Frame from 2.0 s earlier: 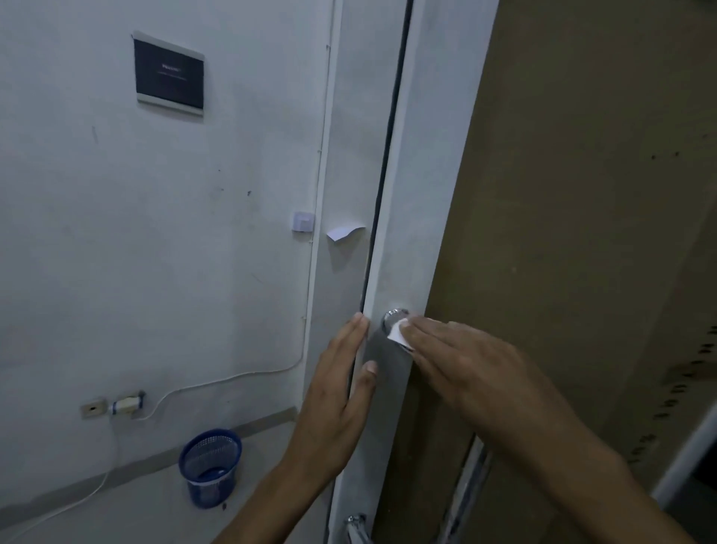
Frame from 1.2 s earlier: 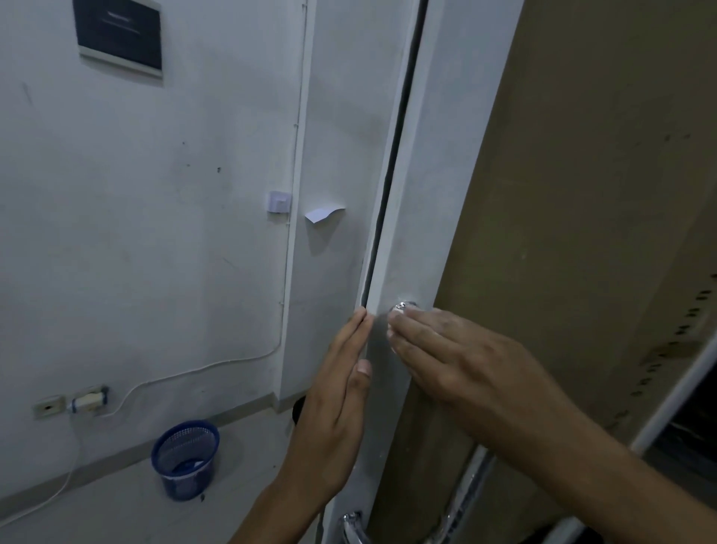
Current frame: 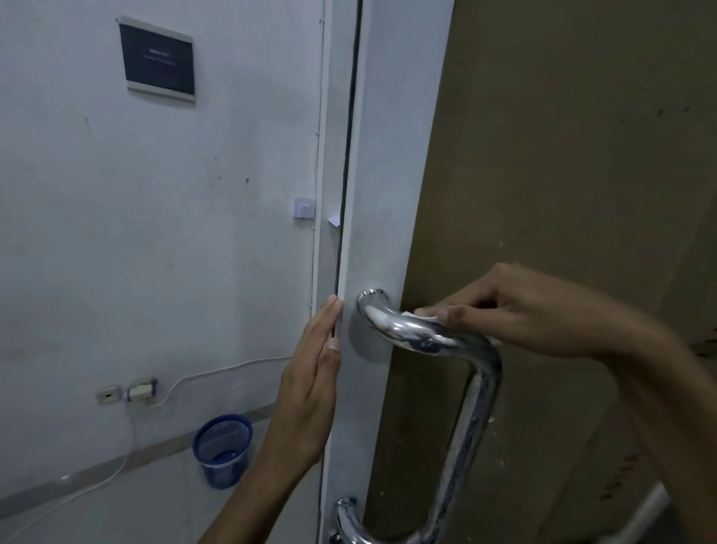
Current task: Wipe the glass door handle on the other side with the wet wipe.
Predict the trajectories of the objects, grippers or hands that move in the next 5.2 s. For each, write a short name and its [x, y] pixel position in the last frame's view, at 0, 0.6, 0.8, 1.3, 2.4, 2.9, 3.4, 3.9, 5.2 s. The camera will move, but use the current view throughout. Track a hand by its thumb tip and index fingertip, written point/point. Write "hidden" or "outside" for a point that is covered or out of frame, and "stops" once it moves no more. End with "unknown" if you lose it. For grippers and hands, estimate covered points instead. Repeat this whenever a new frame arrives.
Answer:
white wet wipe: [419, 317] [421, 323] [477, 329] [487, 352] [469, 337] [455, 355] [440, 350] [356, 318] [458, 353]
left hand: [336, 339]/[340, 298] [338, 339]/[338, 298] [339, 341]/[338, 298] [344, 343]/[338, 299] [348, 348]/[333, 303] [346, 345]/[335, 301] [348, 344]/[338, 298] [342, 340]/[339, 300] [345, 346]/[340, 298]
right hand: [439, 308]/[404, 318] [448, 337]/[425, 308] [492, 359]/[489, 323] [488, 384]/[499, 352] [477, 370]/[486, 333] [480, 374]/[466, 347] [465, 360]/[451, 342] [387, 336]/[372, 315] [430, 315]/[464, 344]

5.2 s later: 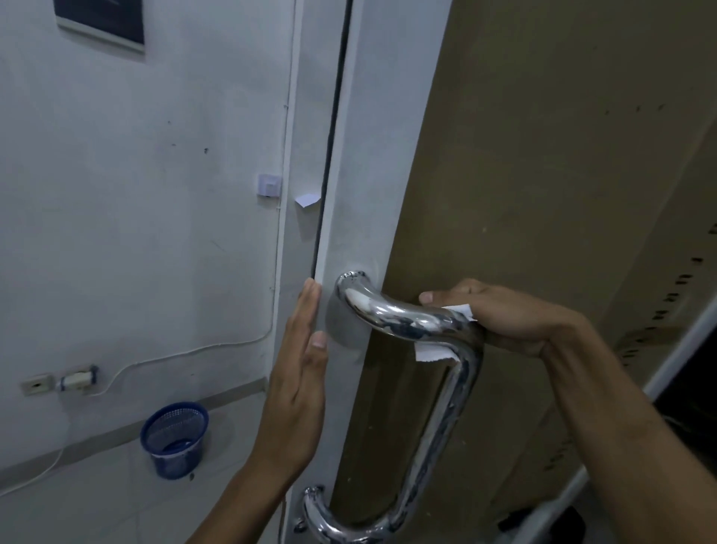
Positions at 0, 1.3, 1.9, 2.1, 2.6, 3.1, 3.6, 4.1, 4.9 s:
white wet wipe: [441, 340] [448, 312] [471, 348] [444, 315] [341, 285] [303, 356] [339, 381] [336, 410] [341, 327]
left hand: [324, 332]/[320, 279] [339, 334]/[321, 284] [337, 335]/[318, 285] [336, 334]/[318, 284] [317, 331]/[315, 283] [293, 372]/[309, 322] [335, 374]/[342, 373] [329, 386]/[327, 397] [303, 321]/[321, 307]
right hand: [414, 300]/[446, 331] [460, 316]/[441, 291] [471, 362]/[480, 329] [452, 340]/[454, 307] [354, 322]/[345, 285] [323, 372]/[308, 343] [354, 389]/[337, 376] [347, 412]/[343, 413] [469, 355]/[449, 360]

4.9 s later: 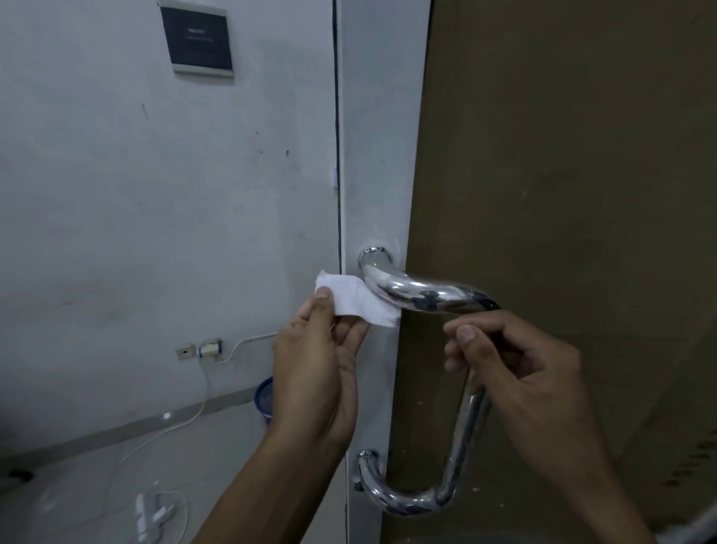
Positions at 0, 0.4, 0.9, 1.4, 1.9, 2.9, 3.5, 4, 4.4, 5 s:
white wet wipe: [356, 299] [364, 295] [361, 292] [361, 283] [461, 329] [505, 374] [492, 359] [460, 442] [479, 411] [478, 408]
left hand: [321, 294]/[338, 281] [358, 297]/[372, 284] [364, 297]/[376, 286] [365, 289]/[378, 275] [455, 337]/[489, 328] [496, 386]/[479, 343] [484, 346]/[507, 354] [455, 447]/[438, 407] [474, 410]/[445, 370] [473, 413]/[450, 372]
right hand: [463, 324]/[445, 329] [511, 330]/[483, 335] [539, 333]/[508, 339] [549, 334]/[518, 339] [555, 328]/[534, 337] [543, 366]/[525, 365] [532, 375]/[521, 382] [523, 401]/[512, 405] [531, 419]/[500, 385] [513, 425]/[486, 397]

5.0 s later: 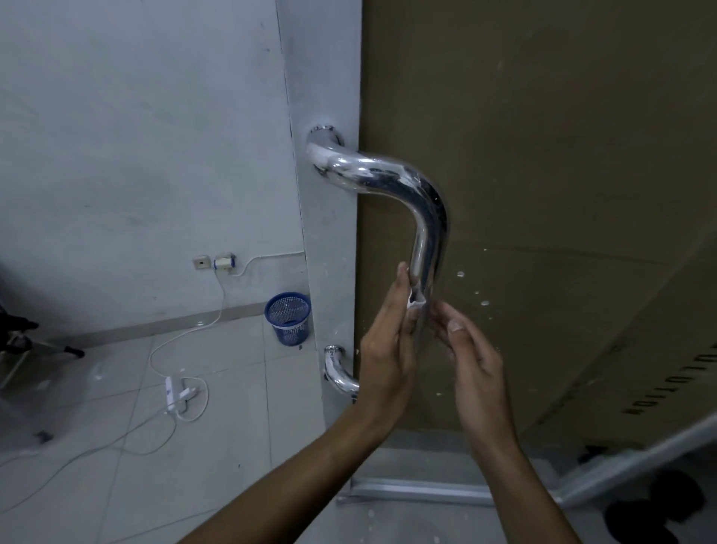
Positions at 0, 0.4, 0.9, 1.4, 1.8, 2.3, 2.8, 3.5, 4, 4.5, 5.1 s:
white wet wipe: [417, 303] [392, 309] [397, 349] [419, 254] [423, 237] [419, 282] [397, 361] hidden hidden [396, 369] [396, 364]
left hand: [411, 307]/[396, 268] [396, 298]/[396, 286] [400, 336]/[400, 317] [413, 243]/[414, 223] [412, 226]/[420, 210] [415, 282]/[401, 250] [395, 359]/[393, 333] [386, 394]/[394, 380] [379, 385]/[394, 374] [388, 368]/[393, 341] [391, 359]/[392, 331]
right hand: [448, 320]/[430, 296] [453, 319]/[427, 298] [448, 318]/[423, 301] [463, 303]/[432, 290] [478, 290]/[441, 277] [469, 315]/[439, 301] [453, 333]/[426, 322] [447, 338]/[422, 323] stops

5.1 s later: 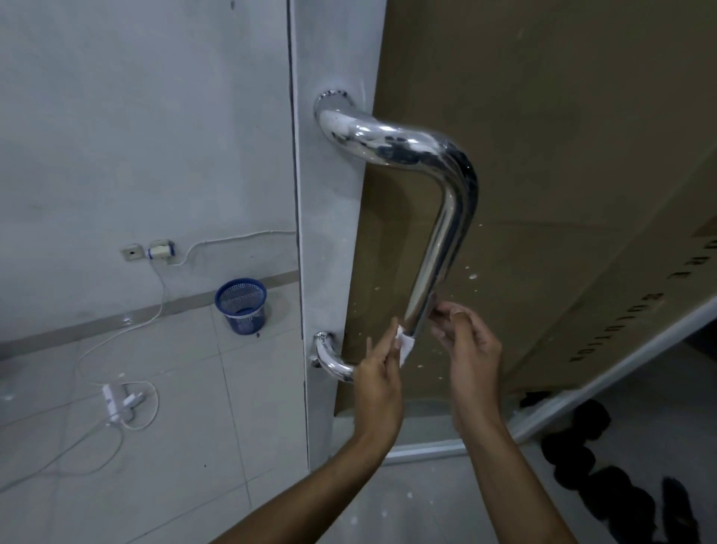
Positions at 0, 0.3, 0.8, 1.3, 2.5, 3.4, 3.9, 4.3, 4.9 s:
white wet wipe: [403, 344] [422, 289] [444, 238] [360, 181] hidden hidden [478, 294] [471, 292] [453, 209]
left hand: [398, 339]/[395, 312] [412, 294]/[409, 265] [435, 218]/[443, 199] [350, 178]/[371, 163] [394, 170]/[445, 126] [464, 211]/[475, 201] [474, 274]/[486, 270] [462, 274]/[452, 278] [431, 214]/[435, 215]
right hand: [455, 310]/[434, 301] [453, 310]/[435, 300] [456, 295]/[444, 290] [524, 243]/[510, 232] [499, 224]/[489, 201] [497, 250]/[486, 234] [529, 282]/[510, 263] [479, 294]/[469, 260] [460, 202]/[480, 144]

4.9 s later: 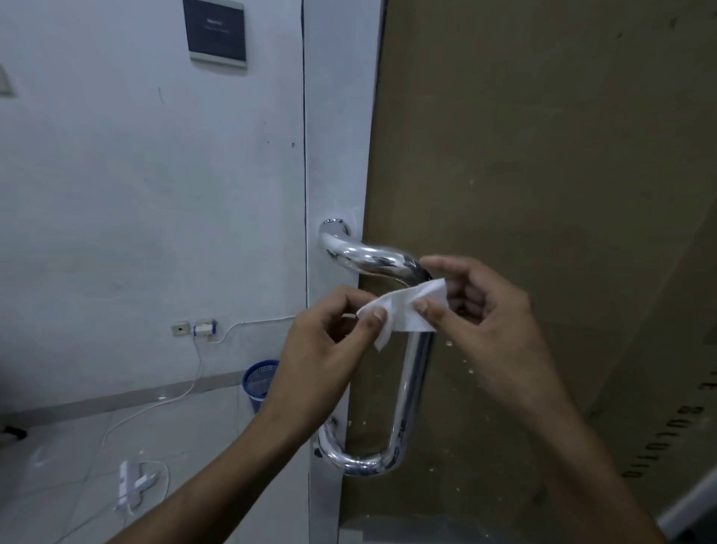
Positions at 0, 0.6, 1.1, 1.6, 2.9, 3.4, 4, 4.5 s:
white wet wipe: [403, 310] [363, 251] [330, 252] [331, 247] [407, 269] [428, 278] [430, 358] [426, 315]
left hand: [384, 313]/[392, 313] [350, 259]/[334, 253] [305, 251]/[316, 261] [299, 262]/[320, 264] [359, 296]/[366, 259] [390, 313]/[401, 275] [384, 309]/[397, 277] [374, 338]/[382, 324]
right hand: [412, 304]/[417, 264] [378, 218]/[377, 200] [334, 255]/[331, 228] [351, 275]/[333, 252] [411, 283]/[416, 251] [438, 284]/[436, 253] [431, 360]/[420, 342] [410, 324]/[451, 296]

